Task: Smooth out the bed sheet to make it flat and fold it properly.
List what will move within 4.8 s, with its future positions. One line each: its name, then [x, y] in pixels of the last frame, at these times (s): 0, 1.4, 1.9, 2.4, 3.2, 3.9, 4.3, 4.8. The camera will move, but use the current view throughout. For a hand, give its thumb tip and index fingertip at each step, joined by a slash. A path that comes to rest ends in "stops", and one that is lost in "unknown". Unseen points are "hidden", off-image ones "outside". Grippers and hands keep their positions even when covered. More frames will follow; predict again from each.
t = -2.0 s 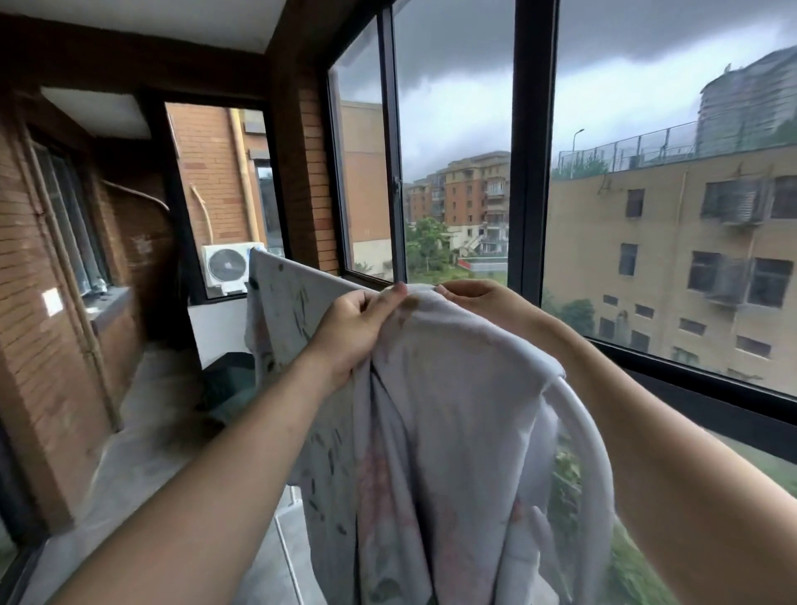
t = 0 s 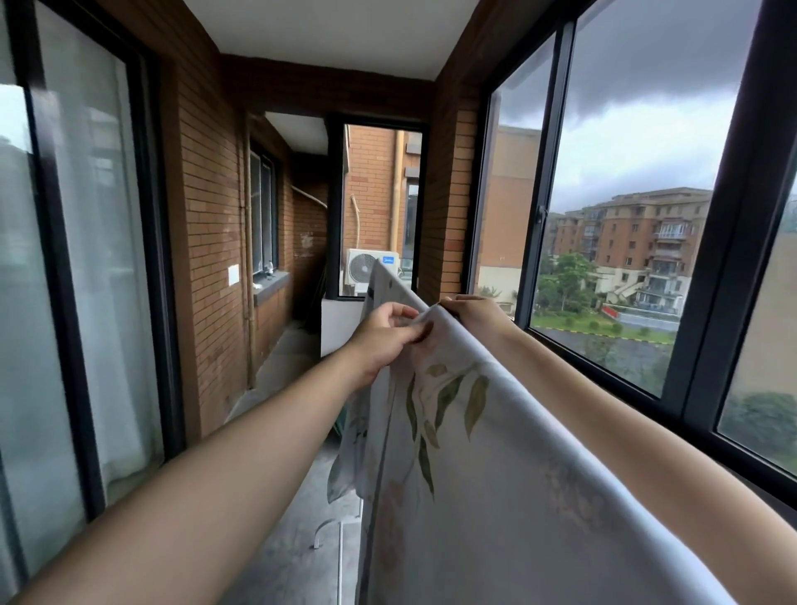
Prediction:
white floral bed sheet: [461, 468] [448, 462] [456, 489] [537, 596] outside outside outside outside
left hand: [432, 321]/[419, 318] [425, 303]/[433, 326] [419, 317]/[409, 327] [503, 432]/[491, 390] outside outside outside outside
right hand: [442, 304]/[441, 308] [429, 301]/[419, 323] unknown

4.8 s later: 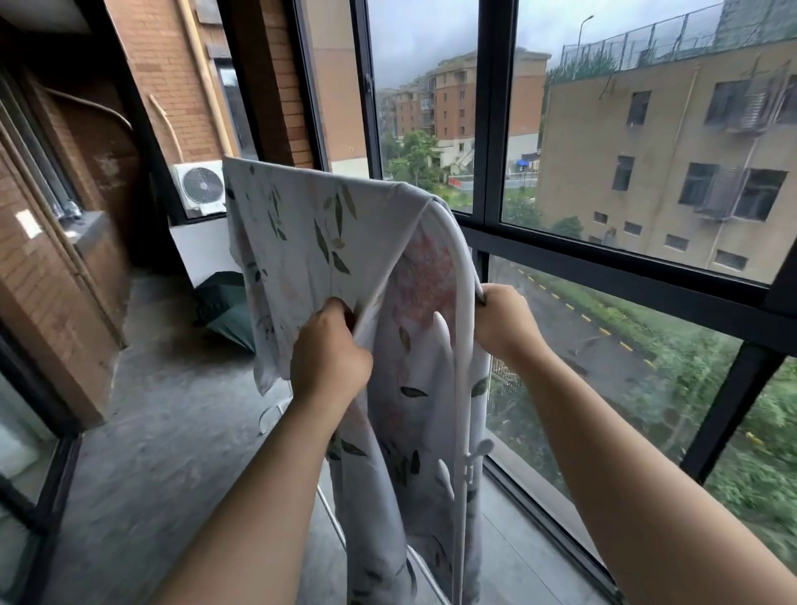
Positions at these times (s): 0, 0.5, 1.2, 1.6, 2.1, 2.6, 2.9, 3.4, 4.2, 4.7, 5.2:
white floral bed sheet: [349, 331] [345, 329] [336, 326] [326, 327] [329, 320] [339, 317] [349, 311] [359, 282] [363, 276] [355, 318] [376, 332]
left hand: [346, 348]/[348, 332] [345, 366]/[349, 357] [423, 306]/[400, 309] [407, 217]/[396, 237] [413, 226]/[406, 246] [355, 209]/[358, 213] [333, 195]/[336, 202] [314, 165]/[323, 186] [338, 158]/[336, 190] [400, 192]/[404, 207] [425, 193]/[436, 199]
right hand: [474, 306]/[475, 325] [467, 322]/[474, 339] [454, 314]/[460, 329] [438, 236]/[424, 221] [450, 215]/[452, 217] [415, 176]/[408, 215] [379, 171]/[369, 193] [331, 156]/[316, 183] [330, 155]/[327, 192] [381, 167]/[366, 203] [430, 185]/[421, 205]

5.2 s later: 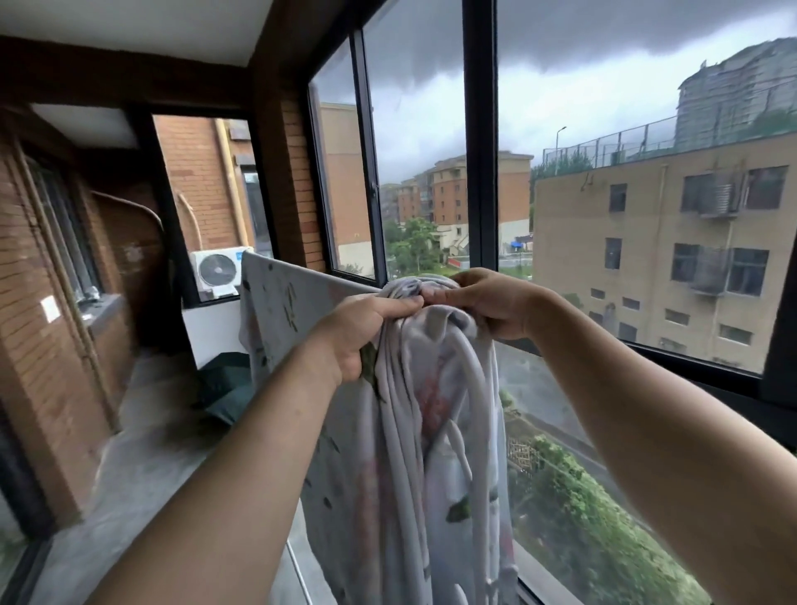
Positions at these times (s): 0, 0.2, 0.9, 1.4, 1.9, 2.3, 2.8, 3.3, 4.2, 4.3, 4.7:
white floral bed sheet: [380, 437] [403, 442] [429, 441] [403, 420] [365, 413] [372, 378] [370, 364] [369, 376] [381, 393] [351, 395] [343, 412]
left hand: [423, 307]/[433, 311] [440, 307]/[442, 311] [473, 330]/[473, 329] [421, 279]/[435, 307] [375, 290]/[389, 300] [345, 275]/[356, 281] [319, 279]/[325, 285] [325, 273]/[327, 282] [392, 326]/[392, 320] [412, 335]/[409, 333] [438, 369]/[417, 366]
right hand: [427, 304]/[420, 315] [448, 303]/[434, 307] [506, 318]/[478, 330] [448, 260]/[429, 300] [397, 278]/[392, 290] [371, 279]/[361, 287] [339, 273]/[333, 268] [341, 274]/[339, 266] unknown

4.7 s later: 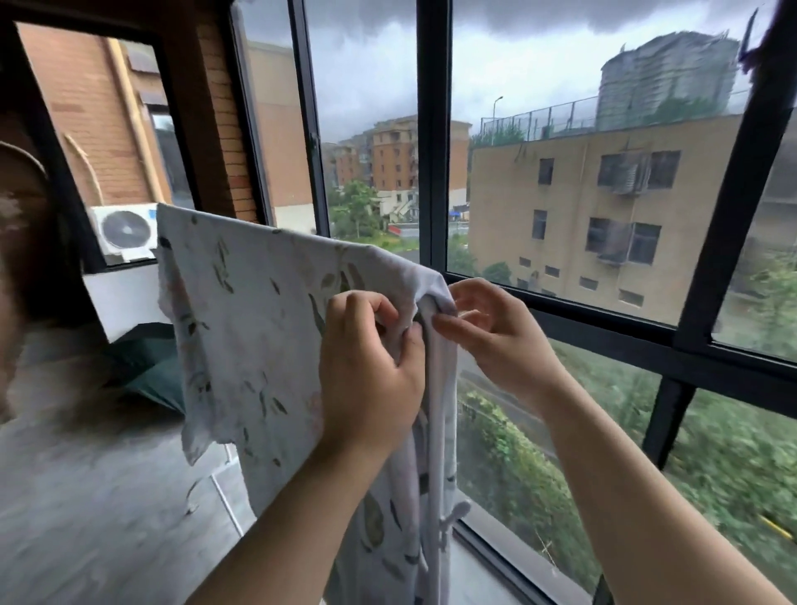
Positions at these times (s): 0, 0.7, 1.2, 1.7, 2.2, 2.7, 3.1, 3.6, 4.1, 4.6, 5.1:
white floral bed sheet: [305, 374] [332, 407] [327, 415] [327, 415] [329, 414] [320, 401] [335, 402] [342, 455] [339, 503] [349, 514] [337, 539]
left hand: [412, 323]/[390, 320] [388, 321]/[372, 252] [382, 305]/[360, 263] [378, 377]/[372, 372] [332, 445]/[326, 433] [333, 488]/[328, 498] [339, 537]/[344, 547] outside/[350, 604] outside outside outside
right hand: [431, 318]/[435, 305] [441, 298]/[452, 286] [458, 313]/[462, 318] [439, 371]/[455, 388] [466, 395]/[464, 422] [449, 466]/[442, 482] [450, 513]/[452, 524] [449, 551]/[451, 554] [468, 576]/[461, 565] [484, 577]/[489, 588] outside

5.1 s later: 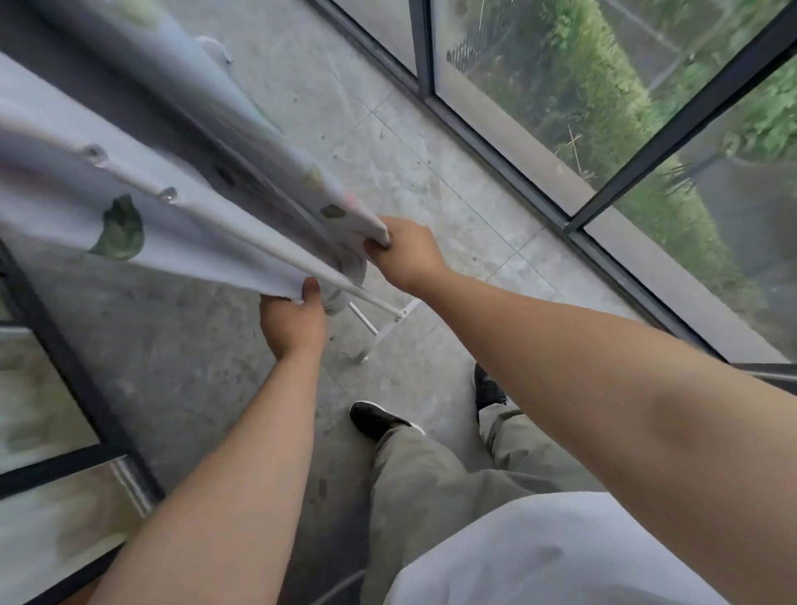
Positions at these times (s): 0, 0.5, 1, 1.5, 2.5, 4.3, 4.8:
white floral bed sheet: [174, 162] [184, 155] [210, 179] [240, 177] [269, 163] outside outside
left hand: [309, 278]/[290, 281] [359, 291]/[326, 278] [360, 308]/[366, 331] [363, 333]/[365, 316] [384, 311]/[387, 302] unknown
right hand: [375, 242]/[375, 243] [381, 267]/[384, 273] [398, 284]/[385, 278] [407, 303]/[396, 296] [400, 306]/[393, 306] unknown

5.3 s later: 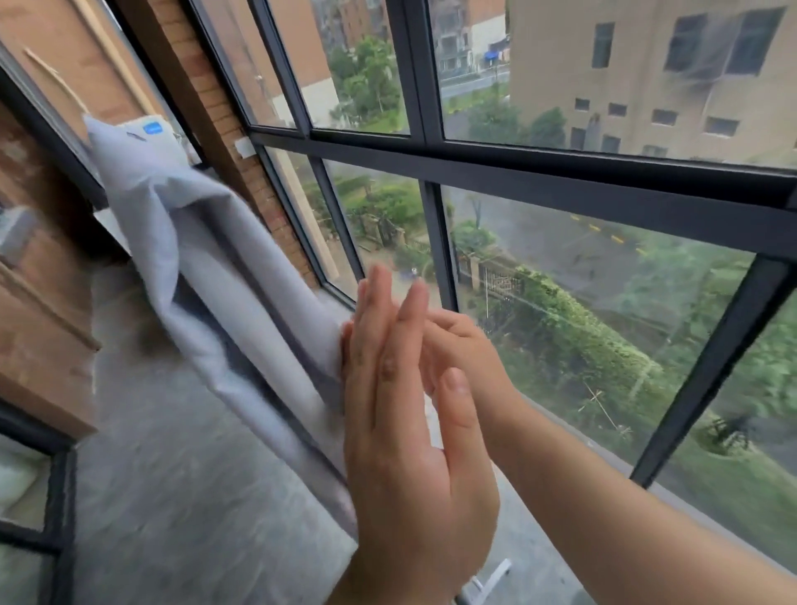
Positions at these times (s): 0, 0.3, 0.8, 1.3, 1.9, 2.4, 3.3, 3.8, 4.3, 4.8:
white floral bed sheet: [243, 312] [243, 312] [243, 312] [243, 312] [243, 312] [243, 312] [243, 312] [138, 166] [129, 167] [117, 161]
left hand: [441, 374]/[413, 294] [495, 333]/[451, 289] [429, 216]/[409, 205] [321, 201]/[313, 191] [234, 187]/[228, 181] [189, 175]/[185, 168] [147, 172]/[141, 168] [156, 185]/[138, 168] [138, 174]/[135, 171] [122, 139]/[119, 135]
right hand: [387, 315]/[384, 352] [437, 263]/[416, 278] [438, 217]/[428, 223] [351, 193]/[344, 197] [253, 183]/[247, 185] [197, 179]/[192, 181] [150, 197]/[146, 192] [143, 193]/[124, 200] [109, 198]/[107, 193] [116, 175]/[109, 169]

